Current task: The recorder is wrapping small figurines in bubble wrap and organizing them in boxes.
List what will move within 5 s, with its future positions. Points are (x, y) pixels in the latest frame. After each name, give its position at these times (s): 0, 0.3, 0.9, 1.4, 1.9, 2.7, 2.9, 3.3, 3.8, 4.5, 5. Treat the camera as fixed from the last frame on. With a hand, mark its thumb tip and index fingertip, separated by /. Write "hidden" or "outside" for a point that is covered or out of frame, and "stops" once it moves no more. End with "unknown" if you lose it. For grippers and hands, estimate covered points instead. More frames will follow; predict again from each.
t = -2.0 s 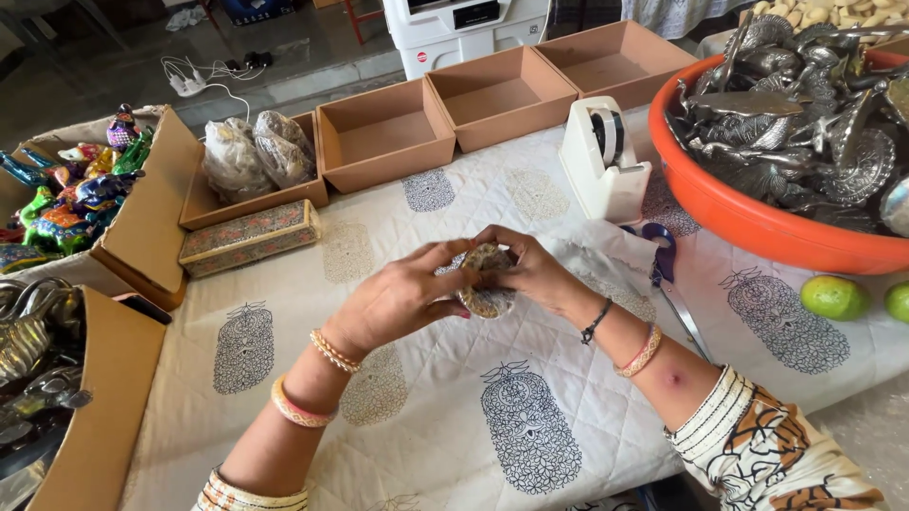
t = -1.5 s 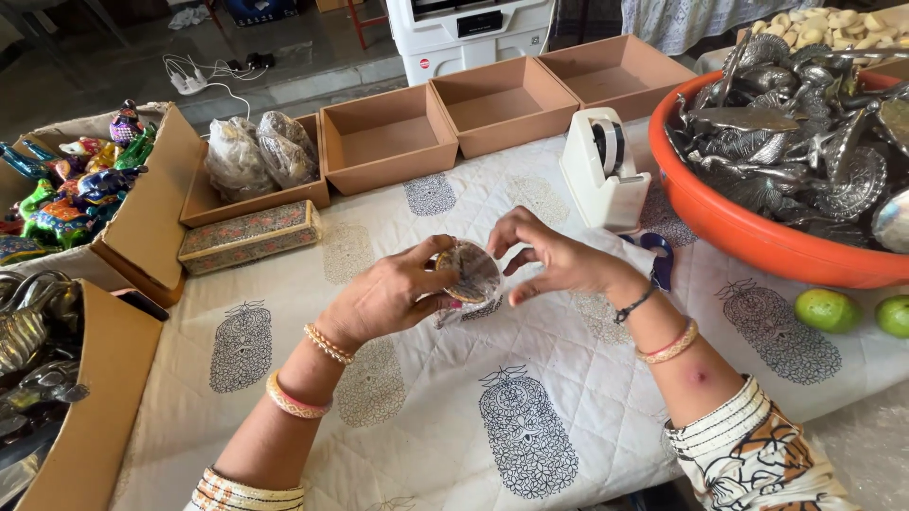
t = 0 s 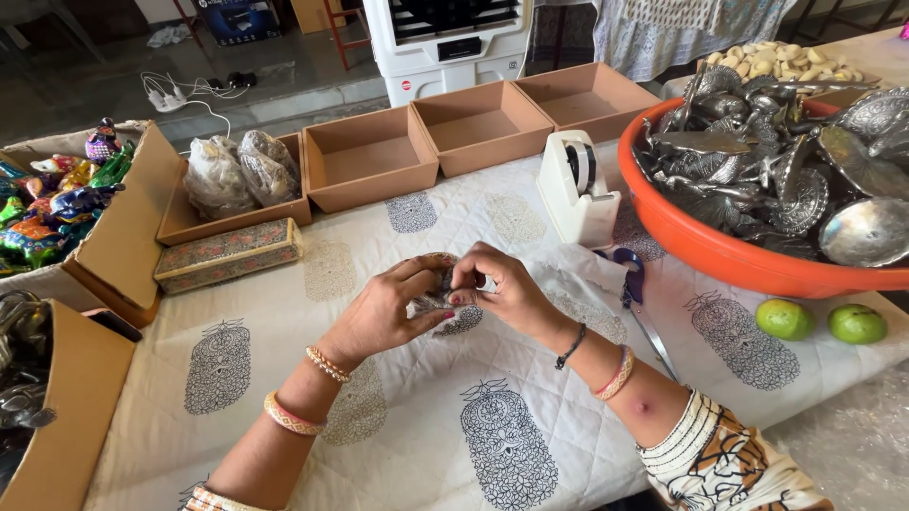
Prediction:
left hand: (449, 318)/(440, 291) (441, 303)/(426, 280) (439, 314)/(444, 288) (442, 319)/(443, 302) (438, 317)/(437, 299) (435, 318)/(436, 299) (435, 319)/(436, 298) (436, 320)/(436, 299) (434, 321)/(431, 301) (437, 324)/(432, 306) (440, 327)/(420, 303)
right hand: (452, 296)/(457, 285) (454, 304)/(445, 283) (456, 302)/(446, 279) (578, 170)/(583, 174) (581, 178)/(592, 187) (588, 200)/(600, 190) (588, 201)/(598, 200) (587, 202)/(593, 201) (583, 211)/(583, 212) (449, 286)/(454, 293) (448, 296)/(444, 290)

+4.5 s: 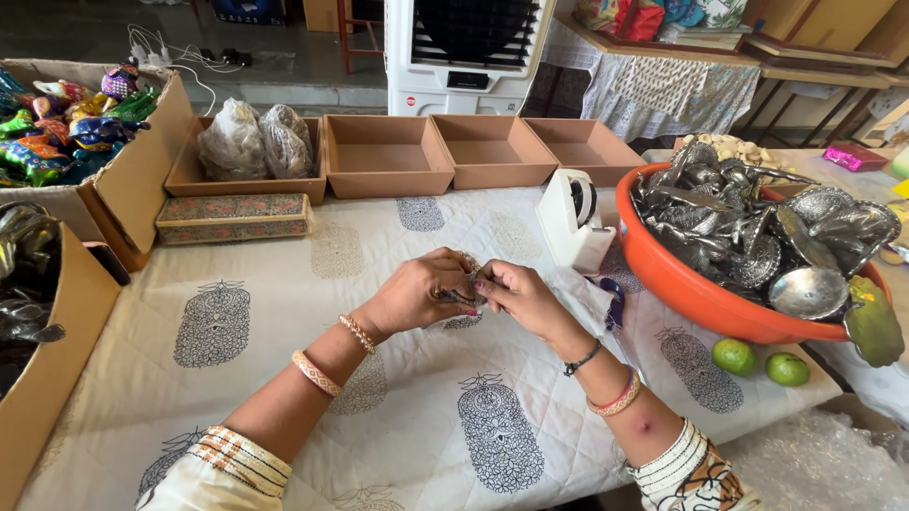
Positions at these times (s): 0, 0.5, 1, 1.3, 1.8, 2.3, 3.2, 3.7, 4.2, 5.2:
bubble-wrapped brownish figurine: (459, 284) (464, 287) (455, 284) (445, 280) (445, 299) (460, 289) (458, 264) (449, 285) (358, 204) (224, 137)
left hand: (472, 315)/(470, 297) (474, 318)/(462, 293) (464, 304)/(450, 281) (456, 289)/(440, 272) (438, 252)/(428, 256) (457, 284)/(453, 240) (454, 269)/(431, 247) (454, 302)/(455, 242) (381, 210)/(331, 168) (265, 147)/(205, 134)
right hand: (479, 285)/(481, 293) (475, 295)/(472, 289) (480, 302)/(469, 283) (470, 284)/(459, 271) (450, 266)/(442, 265) (471, 273)/(459, 270) (486, 246)/(455, 252) (473, 257)/(435, 270) (447, 284)/(455, 276) (451, 283)/(462, 283)

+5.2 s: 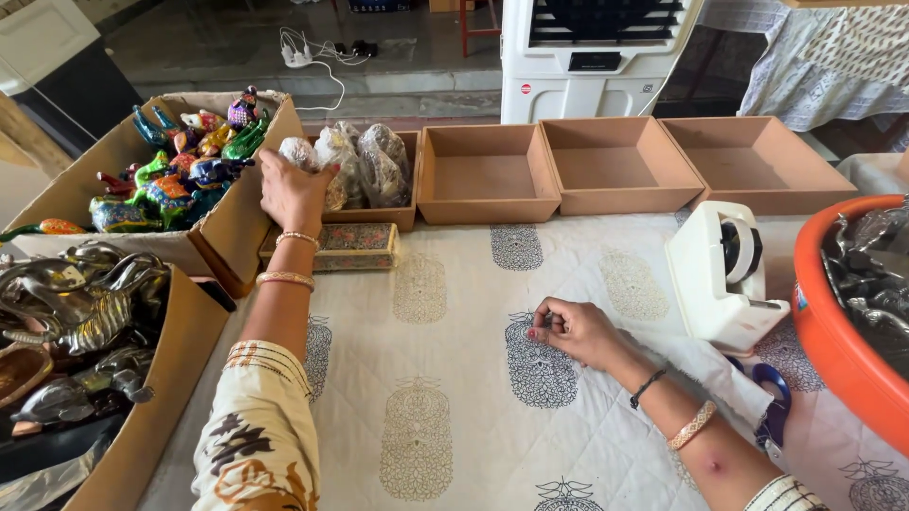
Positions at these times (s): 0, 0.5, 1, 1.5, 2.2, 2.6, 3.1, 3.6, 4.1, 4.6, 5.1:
bubble-wrapped brownish figurine: (300, 160) (377, 149) (464, 202) (494, 251) stops
left hand: (340, 168)/(283, 158) (407, 166)/(352, 140) (491, 204)/(447, 176) (447, 202)/(445, 186) (385, 179)/(400, 171) (387, 175)/(382, 128) (352, 175)/(329, 128) (360, 187)/(319, 142) (357, 185)/(330, 150) (399, 185)/(386, 153) (499, 258)/(481, 211)

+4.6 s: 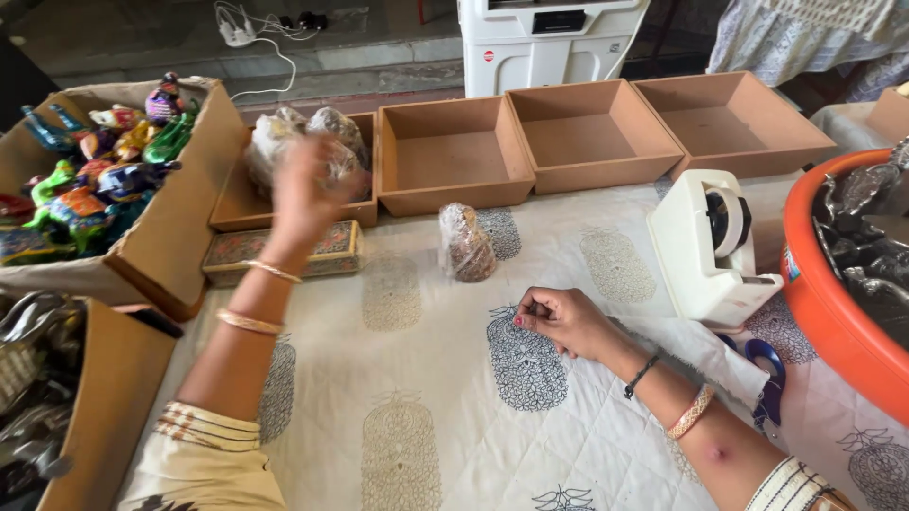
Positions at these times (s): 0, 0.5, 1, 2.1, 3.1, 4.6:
bubble-wrapped brownish figurine: (466, 244) (461, 242) (267, 163) (255, 192) (260, 192) (253, 185)
left hand: (353, 181)/(335, 145) (472, 254)/(448, 204) (290, 161)/(233, 125) (266, 195)/(217, 164) (266, 194)/(217, 137) (238, 201)/(226, 138)

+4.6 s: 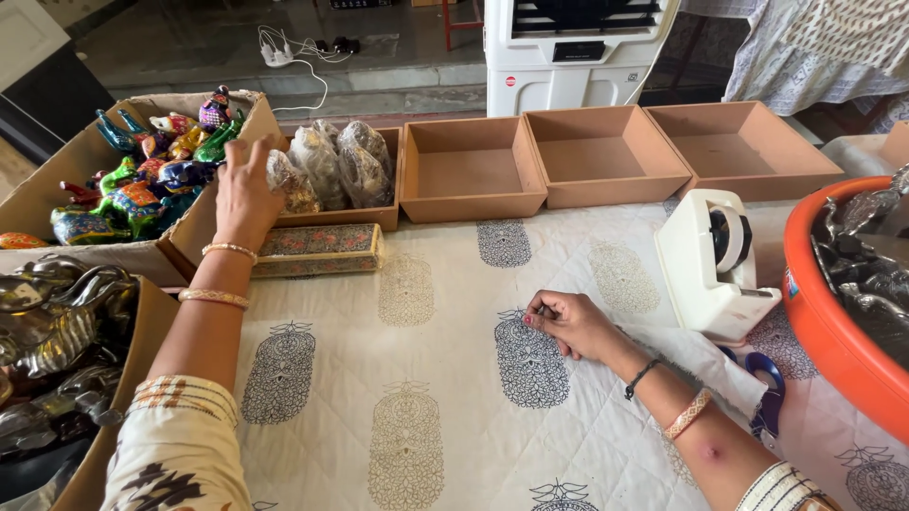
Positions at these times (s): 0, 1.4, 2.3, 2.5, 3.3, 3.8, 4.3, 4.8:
golden seated figurine: hidden hidden hidden hidden outside outside outside (246, 400)
left hand: (277, 197)/(271, 141) (302, 186)/(266, 149) (305, 183)/(280, 157) (391, 269)/(389, 253) (146, 417)/(155, 406) outside outside (224, 358)/(339, 317)
right hand: (525, 319)/(531, 325) (524, 318)/(530, 323) (523, 316)/(530, 322) (522, 314)/(528, 319) (514, 352)/(522, 321) (523, 390)/(521, 350) (522, 393)/(523, 354) (520, 400)/(523, 363)

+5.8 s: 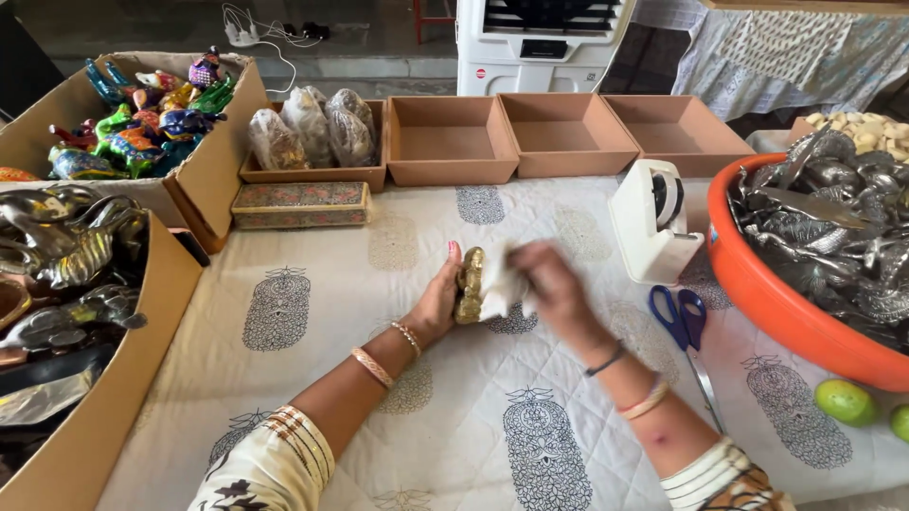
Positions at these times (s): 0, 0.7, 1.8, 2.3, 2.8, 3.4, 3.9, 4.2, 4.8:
golden seated figurine: (472, 285) (497, 315) (483, 304) (486, 302) (486, 299) (485, 284) (480, 292) (474, 291) (471, 298)
white wiping cloth: (504, 282) (488, 278) (503, 289) (516, 302) (564, 274) (462, 318) (467, 332) (469, 332) (499, 313)
left hand: (464, 263)/(494, 271) (483, 276)/(506, 274) (477, 267)/(484, 272) (481, 271)/(491, 275) (458, 257)/(509, 278) (464, 256)/(495, 276) (460, 253)/(492, 274) (456, 251)/(487, 268) (464, 261)/(485, 273)
right hand: (525, 273)/(517, 260) (517, 263)/(508, 267) (513, 306)/(512, 294) (512, 296)/(511, 302) (583, 248)/(574, 244) (488, 312)/(465, 289) (482, 351)/(459, 343) (499, 346)/(476, 340) (493, 302)/(490, 285)

